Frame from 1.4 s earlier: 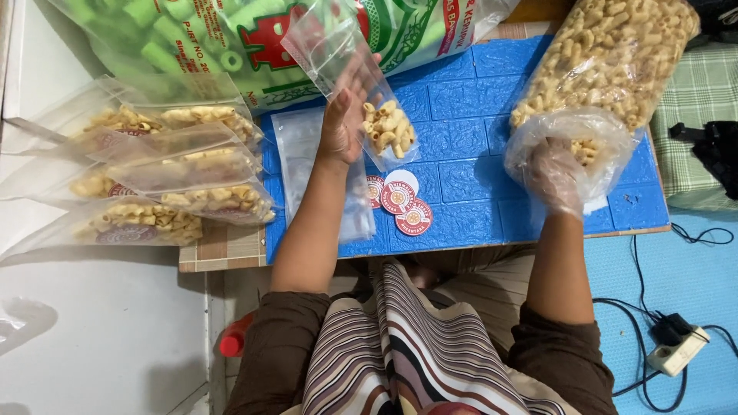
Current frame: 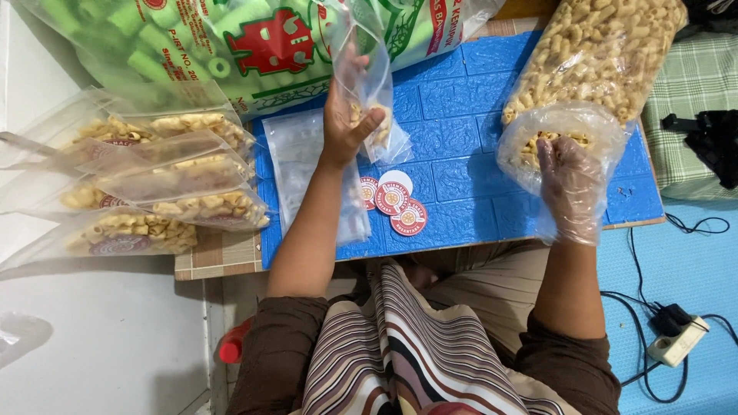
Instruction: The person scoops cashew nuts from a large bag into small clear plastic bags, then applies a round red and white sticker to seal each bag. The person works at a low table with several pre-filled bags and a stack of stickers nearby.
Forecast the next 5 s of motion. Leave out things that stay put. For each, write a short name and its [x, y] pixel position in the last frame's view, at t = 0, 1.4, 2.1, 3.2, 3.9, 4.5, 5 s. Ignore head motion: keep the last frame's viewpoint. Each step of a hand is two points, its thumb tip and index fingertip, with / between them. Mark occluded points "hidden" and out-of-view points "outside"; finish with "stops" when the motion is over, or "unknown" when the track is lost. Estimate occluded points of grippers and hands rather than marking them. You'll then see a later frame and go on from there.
small clear plastic pouch with snacks: [367, 92] [419, 108] [416, 107] [425, 106] [420, 105] [419, 109] [424, 114]
handful of yellow snack pieces: hidden hidden hidden hidden hidden [573, 161] [499, 102]
left hand: [381, 109]/[355, 53] [430, 145]/[398, 73] [427, 141]/[391, 71] [435, 140]/[397, 69] [430, 139]/[392, 69] [427, 141]/[392, 73] [429, 146]/[398, 79]
right hand: [540, 142]/[545, 160] [497, 35]/[491, 32] [536, 66]/[518, 64] [523, 161]/[534, 157] [539, 146]/[540, 142] [559, 146]/[547, 158] [487, 87]/[476, 86]

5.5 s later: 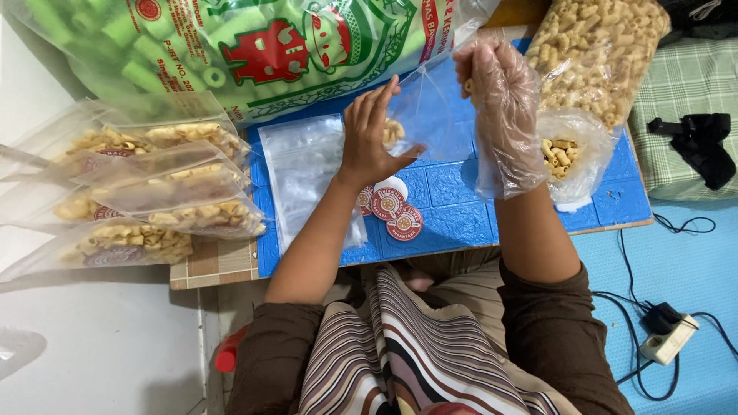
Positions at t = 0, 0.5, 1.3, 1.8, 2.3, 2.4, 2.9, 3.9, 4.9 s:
left hand: [426, 148]/[394, 82] [425, 149]/[394, 82] [421, 135]/[381, 71] [426, 136]/[387, 71] [428, 138]/[388, 71] [428, 139]/[388, 71] [426, 137]/[384, 70] [432, 138]/[397, 81] [433, 139]/[399, 83]
right hand: [484, 47]/[458, 62] [483, 50]/[455, 61] [538, 160]/[535, 158] [535, 160]/[552, 151] [530, 146]/[539, 138] [536, 142]/[540, 128] [547, 140]/[546, 148] [533, 49]/[515, 55] [520, 61]/[484, 51]

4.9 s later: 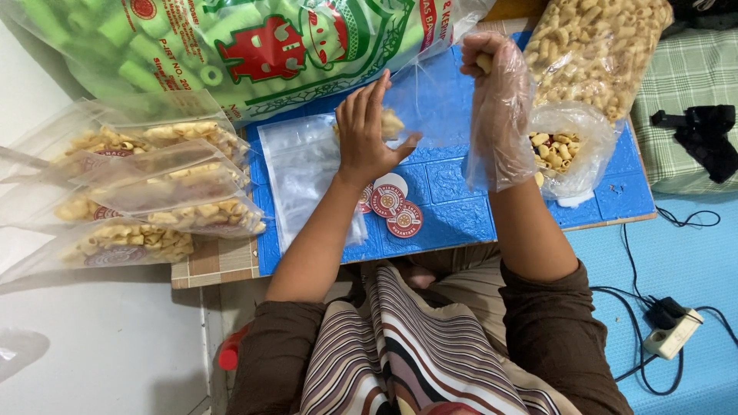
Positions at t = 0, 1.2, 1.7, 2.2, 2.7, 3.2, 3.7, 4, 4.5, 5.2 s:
small clear plastic pouch with snacks: [417, 106] [419, 100] [416, 97] [416, 93] [417, 96] [414, 99] [425, 109] [435, 113] [432, 113] [377, 94]
handful of yellow snack pieces: hidden hidden hidden hidden hidden hidden [555, 112] [515, 80] [502, 77] hidden
left hand: [423, 134]/[388, 77] [426, 123]/[382, 66] [424, 124]/[379, 65] [424, 126]/[380, 65] [426, 126]/[380, 66] [423, 125]/[378, 67] [429, 133]/[394, 76] [438, 140]/[408, 83] [437, 139]/[406, 82] [396, 115]/[363, 65]
right hand: [505, 51]/[470, 43] [550, 151]/[543, 144] [541, 153]/[547, 151] [535, 137]/[541, 132] [546, 137]/[545, 128] [543, 150]/[550, 157] [567, 89]/[542, 95] [534, 47]/[517, 46] [515, 57]/[501, 63] [560, 87]/[563, 88]

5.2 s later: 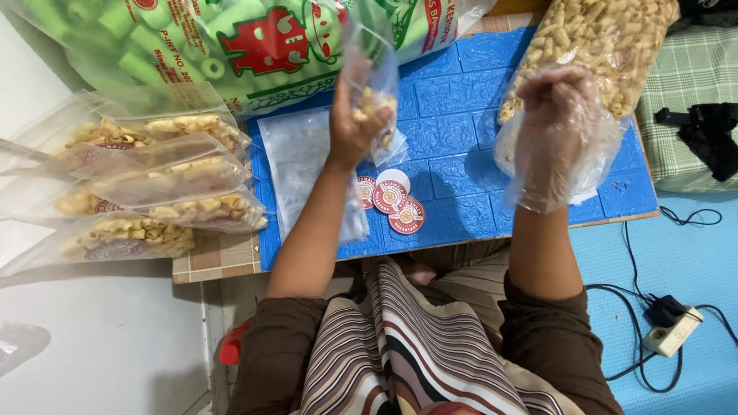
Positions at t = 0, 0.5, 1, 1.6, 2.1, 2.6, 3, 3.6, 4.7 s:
small clear plastic pouch with snacks: [371, 88] [332, 90] [330, 89] [343, 88] [356, 84] [401, 100] [422, 105] [420, 102] [420, 99]
handful of yellow snack pieces: hidden hidden hidden hidden hidden hidden [518, 99] [466, 89] hidden
left hand: [390, 109]/[357, 58] [323, 101]/[335, 46] [313, 98]/[331, 45] [336, 101]/[341, 51] [365, 107]/[350, 56] [412, 136]/[374, 60] [428, 144]/[402, 73] [425, 140]/[397, 73] [425, 135]/[393, 70]
right hand: [555, 82]/[557, 82] [545, 151]/[536, 138] [560, 140]/[557, 136] [527, 131]/[534, 130] [544, 131]/[543, 128] [546, 133]/[538, 140] [541, 55]/[524, 72] [484, 25]/[470, 33] [486, 36]/[478, 28]

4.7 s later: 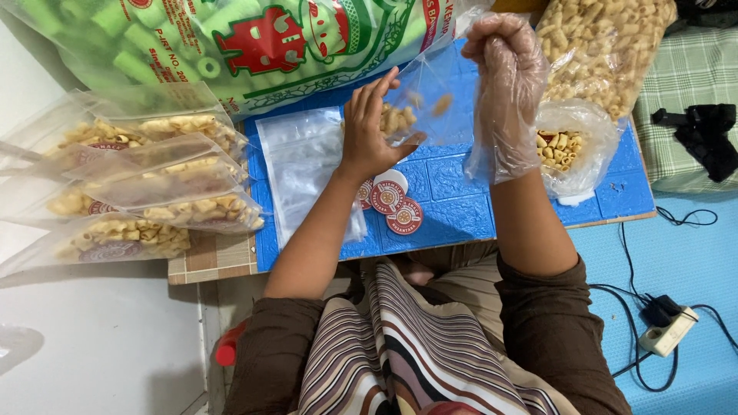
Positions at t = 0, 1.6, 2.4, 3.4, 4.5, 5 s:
small clear plastic pouch with snacks: [422, 101] [415, 100] [414, 101] [418, 102] [417, 102] [399, 101]
left hand: [427, 138]/[395, 72] [423, 132]/[387, 67] [424, 135]/[389, 70] [423, 132]/[388, 70] [422, 132]/[386, 70] [414, 145]/[369, 65]
right hand: [490, 39]/[482, 31] [526, 154]/[535, 152] [558, 146]/[568, 133] [455, 42]/[448, 53] [510, 59]/[493, 54] [556, 163]/[538, 157]

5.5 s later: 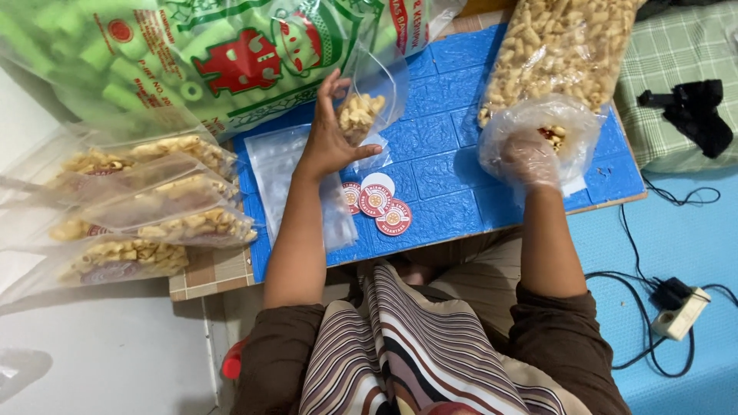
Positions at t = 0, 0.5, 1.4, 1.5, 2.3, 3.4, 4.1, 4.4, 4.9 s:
small clear plastic pouch with snacks: [369, 101] [383, 102] [387, 107] [390, 108] stops
left hand: [383, 149]/[338, 72] [392, 143]/[357, 74] [396, 147]/[351, 73] [396, 148]/[357, 76] [391, 150]/[357, 84] stops
right hand: [519, 148]/[522, 143] [520, 126]/[521, 126] [555, 126]/[542, 129] [564, 120]/[546, 120] [432, 40]/[411, 45] [527, 154]/[514, 152] [526, 136]/[528, 130] [512, 146]/[540, 137] [516, 138]/[525, 132]

